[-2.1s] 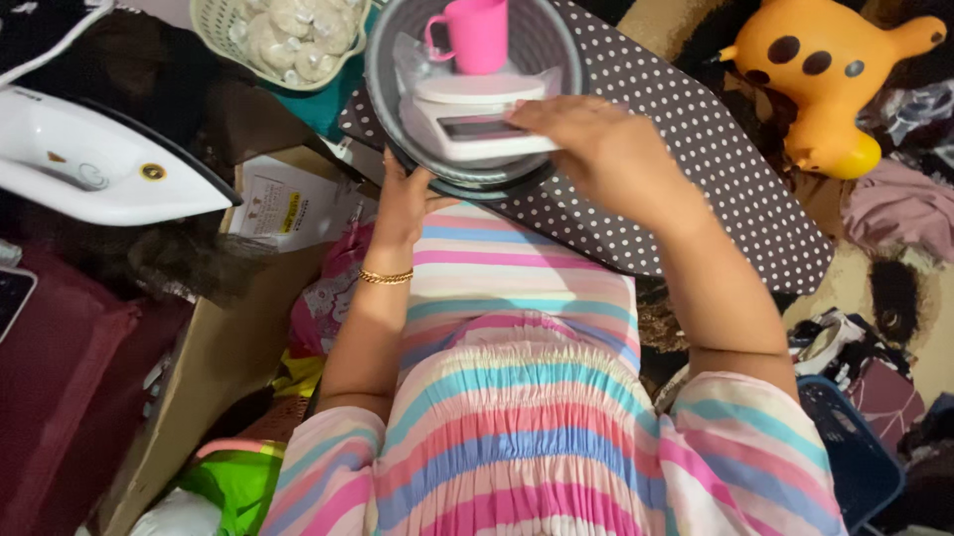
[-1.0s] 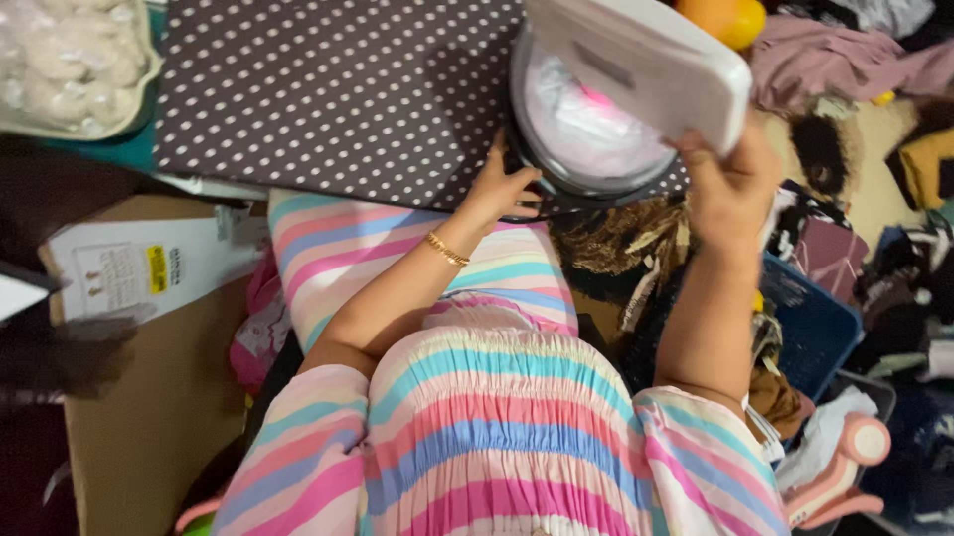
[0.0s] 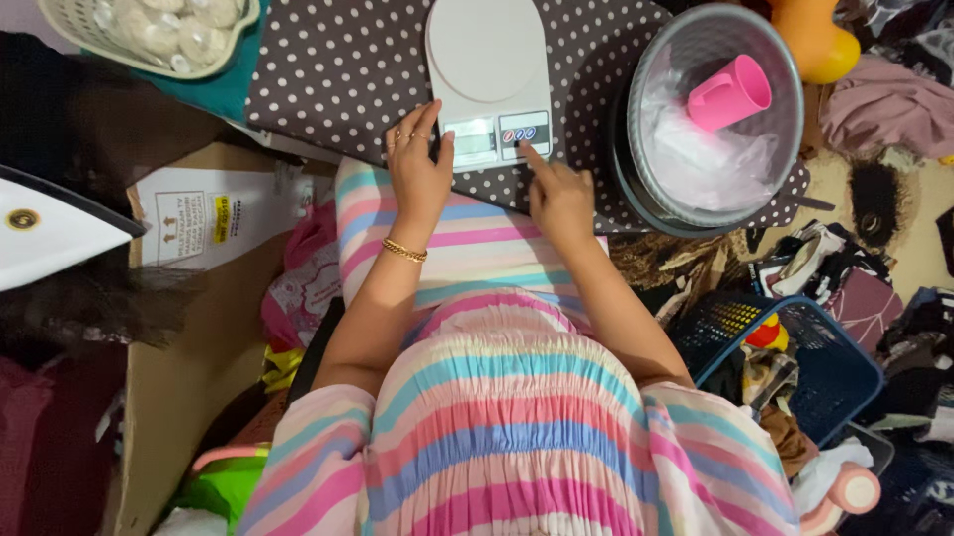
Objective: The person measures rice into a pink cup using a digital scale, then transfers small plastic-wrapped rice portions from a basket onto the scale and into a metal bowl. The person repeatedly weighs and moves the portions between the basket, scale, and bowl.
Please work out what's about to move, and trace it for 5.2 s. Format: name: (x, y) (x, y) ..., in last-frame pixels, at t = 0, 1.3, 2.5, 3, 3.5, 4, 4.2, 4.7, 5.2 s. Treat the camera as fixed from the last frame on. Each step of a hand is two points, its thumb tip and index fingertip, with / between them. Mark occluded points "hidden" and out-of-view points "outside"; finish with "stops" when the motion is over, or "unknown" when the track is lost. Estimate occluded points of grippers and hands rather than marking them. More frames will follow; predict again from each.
white digital kitchen scale: (489, 77) (498, 82) (498, 82) (498, 82) (506, 105) (526, 105) (555, 105) (624, 142) (624, 142)
grey bowl: (715, 113) (715, 113) (715, 113) (714, 133) (704, 146) (681, 140) (682, 136) (679, 120) (653, 65)
black bowl of rice: (632, 171) (632, 171) (632, 171) (654, 212) (660, 238) (790, 147) (798, 146) (718, 136) (718, 136)
pink plastic cup: (729, 94) (729, 94) (729, 94) (729, 94) (729, 94) (729, 94) (729, 94) (689, 96) (821, 74)
cream plastic basket: (152, 21) outside (326, 63) (334, 105) (331, 65) stops
left hand: (449, 137)/(437, 102) (209, 21)/outside (291, 163)/(267, 113) (278, 183)/(235, 150) (523, 145)/(524, 99) (537, 158)/(541, 109) (560, 137)/(560, 114) (611, 144)/(589, 95) (563, 83)/(533, 11)
right hand: (538, 183)/(524, 144) (587, 92)/(576, 75) (684, 141)/(696, 117) (633, 235)/(674, 192) (631, 227)/(647, 210) (638, 230)/(636, 210) (628, 235)/(649, 206) (668, 126)/(684, 115) (790, 91)/(831, 67)

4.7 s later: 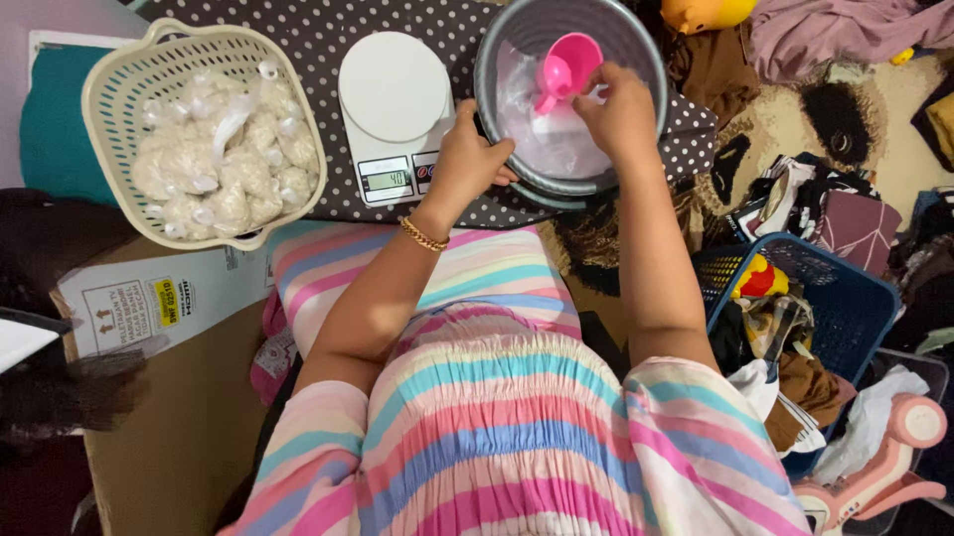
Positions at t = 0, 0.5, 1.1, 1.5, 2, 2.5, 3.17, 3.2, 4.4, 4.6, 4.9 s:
grey bowl: (571, 92) (512, 51) (424, 40) (521, 41) (448, 35) (419, 39) (381, 30) (391, 31) (585, 70) stops
pink plastic cup: (571, 67) (632, 13) (588, 86) (597, 80) (597, 80) (597, 80) (597, 80) (597, 80) hidden hidden hidden
bunch of clear plastic bags: (555, 131) (555, 131) (555, 131) (492, 44) (518, 138) (530, 145) (541, 120) (544, 121) hidden hidden hidden
left hand: (512, 136)/(480, 95) (433, 95)/(380, 36) (373, 108)/(303, 64) (447, 122)/(398, 69) (396, 73)/(342, 35) (375, 101)/(312, 64) (354, 95)/(288, 62) (356, 94)/(290, 62) (491, 119)/(482, 96) (418, 159)/(417, 129) (259, 249)/(251, 225)
right hand: (573, 100)/(586, 84) (643, 34)/outside (577, 61)/(603, 21) (459, 87)/outside (523, 169)/(535, 129) (539, 102)/(560, 72) (552, 144)/(536, 131) (553, 146)/(536, 129) (699, 87)/(768, 40) (566, 143)/(570, 117) (306, 203)/(282, 185)

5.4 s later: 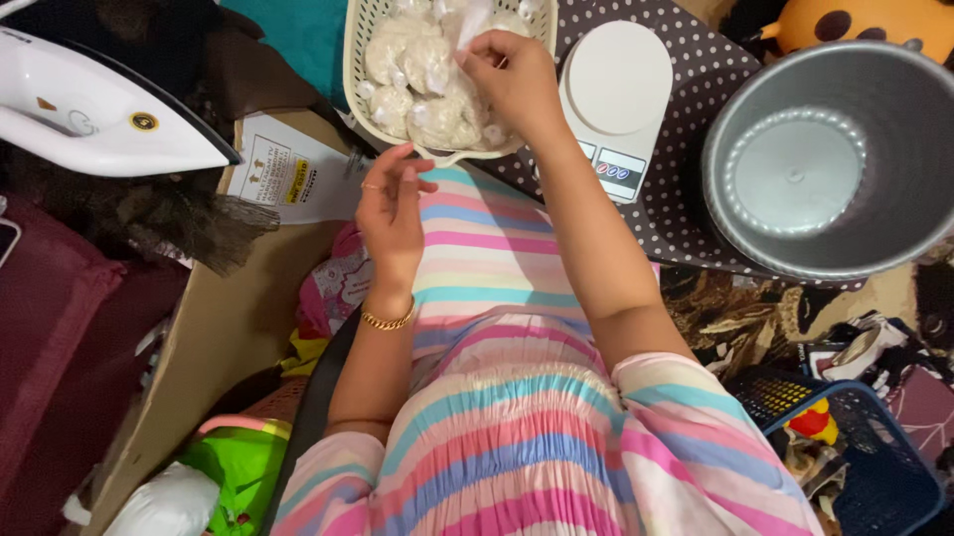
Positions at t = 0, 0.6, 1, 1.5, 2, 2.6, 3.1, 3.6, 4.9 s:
rice packet with long plastic tail: (468, 57) (610, 94) (607, 97) (607, 97) (608, 87) (789, 183) (755, 160) stops
small wrapped rice packet: hidden hidden hidden hidden hidden hidden hidden (432, 35) (757, 199)
left hand: (410, 167)/(410, 145) (447, 144)/(448, 120) (432, 137)/(433, 112) (432, 134)/(431, 107) (410, 137)/(405, 112) (439, 130)/(439, 100) (419, 140)/(415, 112) (384, 154)/(377, 129) (429, 137)/(428, 109)
right hand: (460, 55)/(468, 52) (620, 55)/(624, 57) (703, 84)/(728, 53) (694, 85)/(719, 54) (608, 59)/(598, 62) (905, 129)/(843, 157) (536, 119)/(542, 84) (414, 65)/(418, 8) (696, 61)/(718, 29)

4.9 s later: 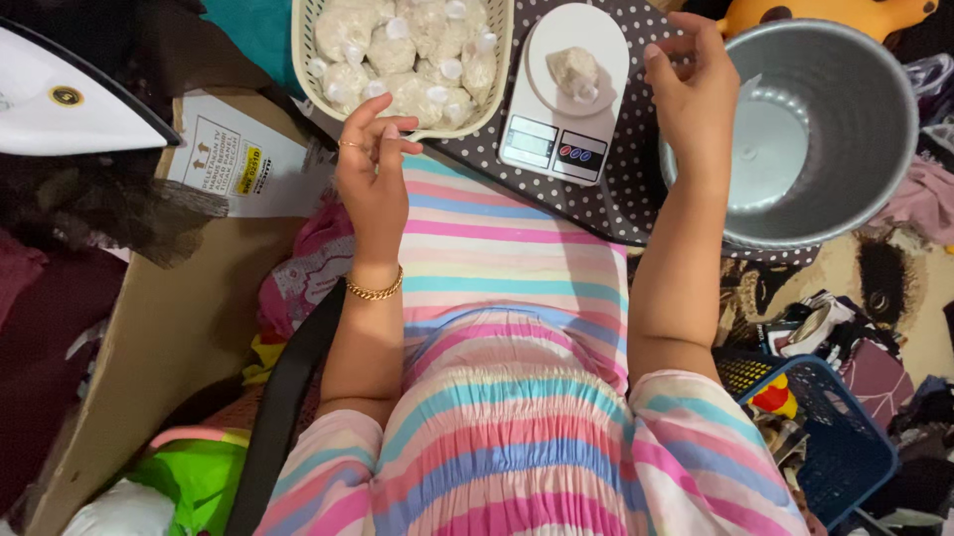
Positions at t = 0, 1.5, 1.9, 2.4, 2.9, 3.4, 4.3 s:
small wrapped rice packet: (435, 104) (435, 104) (415, 84) (585, 77) (589, 76) (581, 88) hidden
left hand: (389, 128)/(387, 99) (372, 139)/(367, 111) (362, 142)/(357, 113) (408, 135)/(406, 108) (406, 135)/(404, 108) (404, 134)/(402, 106) (435, 37)/outside
right hand: (652, 51)/(672, 20) (454, 122)/(447, 79) (425, 90)/(420, 58) (605, 73)/(617, 45) (629, 60)/(656, 21) (581, 97)/(581, 82) (721, 153)/(728, 133)

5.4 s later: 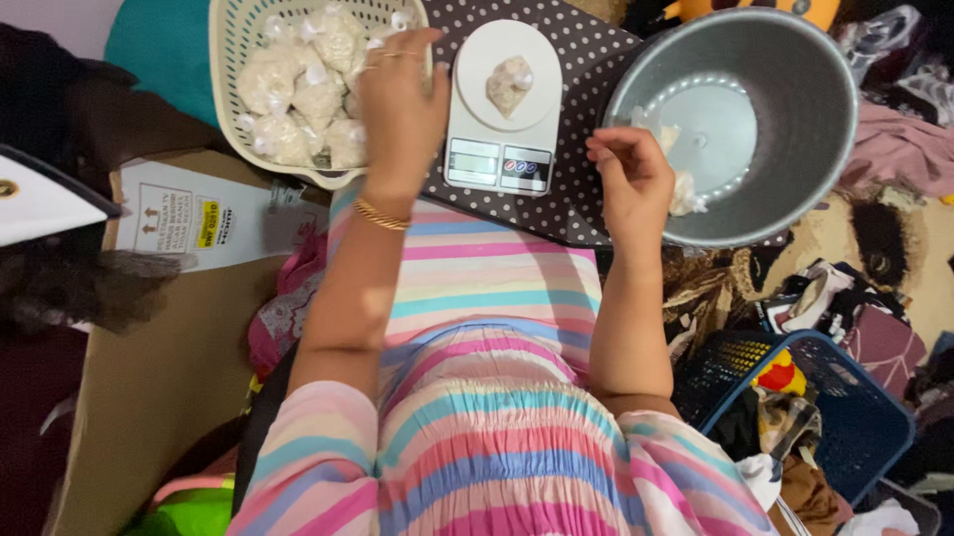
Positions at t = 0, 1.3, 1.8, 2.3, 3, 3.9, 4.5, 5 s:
small wrapped rice packet: (508, 85) (695, 178) (702, 179) stops
small wrapped rice packet: hidden (532, 82) (525, 85) (523, 83) (691, 74) (704, 137) stops
small wrapped rice packet: hidden hidden hidden (363, 138) (505, 69) (541, 87) (529, 89) (551, 86)
small wrapped rice packet: hidden hidden hidden hidden hidden hidden (308, 115) (382, 77)
left hand: (440, 73)/(431, 38) (528, 62)/(534, 53) (406, 63)/(403, 33) (378, 145)/(380, 121) (504, 31)/(488, 32) (368, 68)/(363, 36) (298, 109)/(289, 84) (351, 55)/(339, 52)
right hand: (603, 151)/(600, 136) (729, 174)/(732, 161) (672, 110)/(682, 88) (536, 71)/(534, 39) (725, 85)/(736, 77) (609, 81)/(614, 56) (546, 75)/(544, 50) (580, 63)/(580, 56)

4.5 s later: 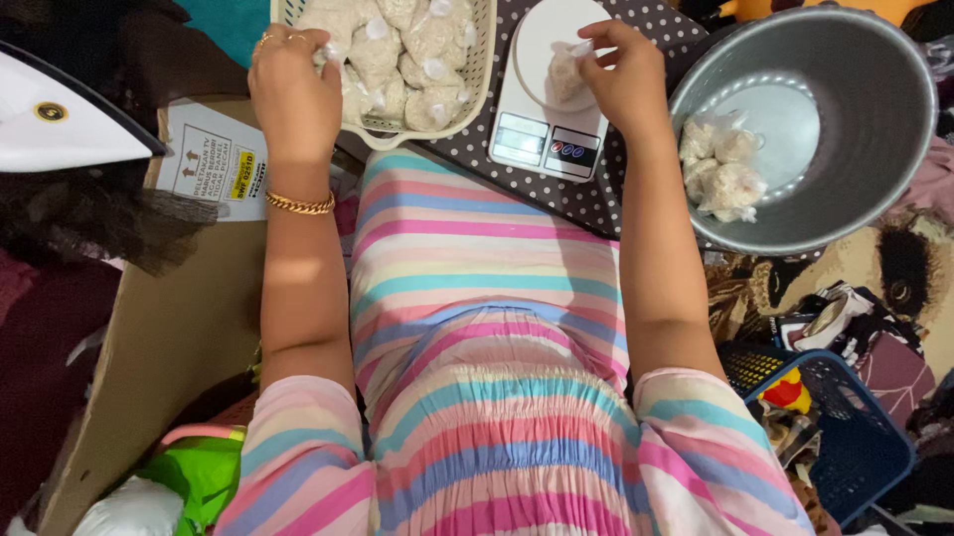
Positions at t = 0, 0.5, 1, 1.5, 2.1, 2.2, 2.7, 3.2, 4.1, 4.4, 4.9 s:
small wrapped rice packet: (565, 74) (588, 74) (804, 138) (787, 136) (769, 134) stops
small wrapped rice packet: (337, 74) (422, 41) (586, 48) (566, 59) (566, 59) (566, 59) (566, 59) (561, 65) (778, 160) (777, 165) (776, 176)
small wrapped rice packet: hidden hidden hidden hidden (335, 91) (337, 91) (334, 87) (352, 72) (576, 69) (565, 61) (565, 61)
left hand: (328, 67)/(322, 38) (395, 12)/(384, 7) (582, 33)/(575, 33) (427, 30)/(434, 1) (329, 94)/(310, 69) (331, 98)/(318, 83) (318, 86)/(313, 85) (321, 46)/(318, 41) (562, 59)/(569, 50) (478, 38)/(481, 19) (378, 53)/(366, 23)
right hand: (583, 63)/(585, 36) (620, 54)/(622, 46) (850, 125)/(855, 119) (775, 107)/(778, 97) (449, 69)/(446, 55) (422, 58)/(414, 36) (401, 52)/(396, 41) (585, 59)/(585, 50) (822, 160)/(827, 156) (797, 135)/(802, 129) (594, 82)/(595, 65)

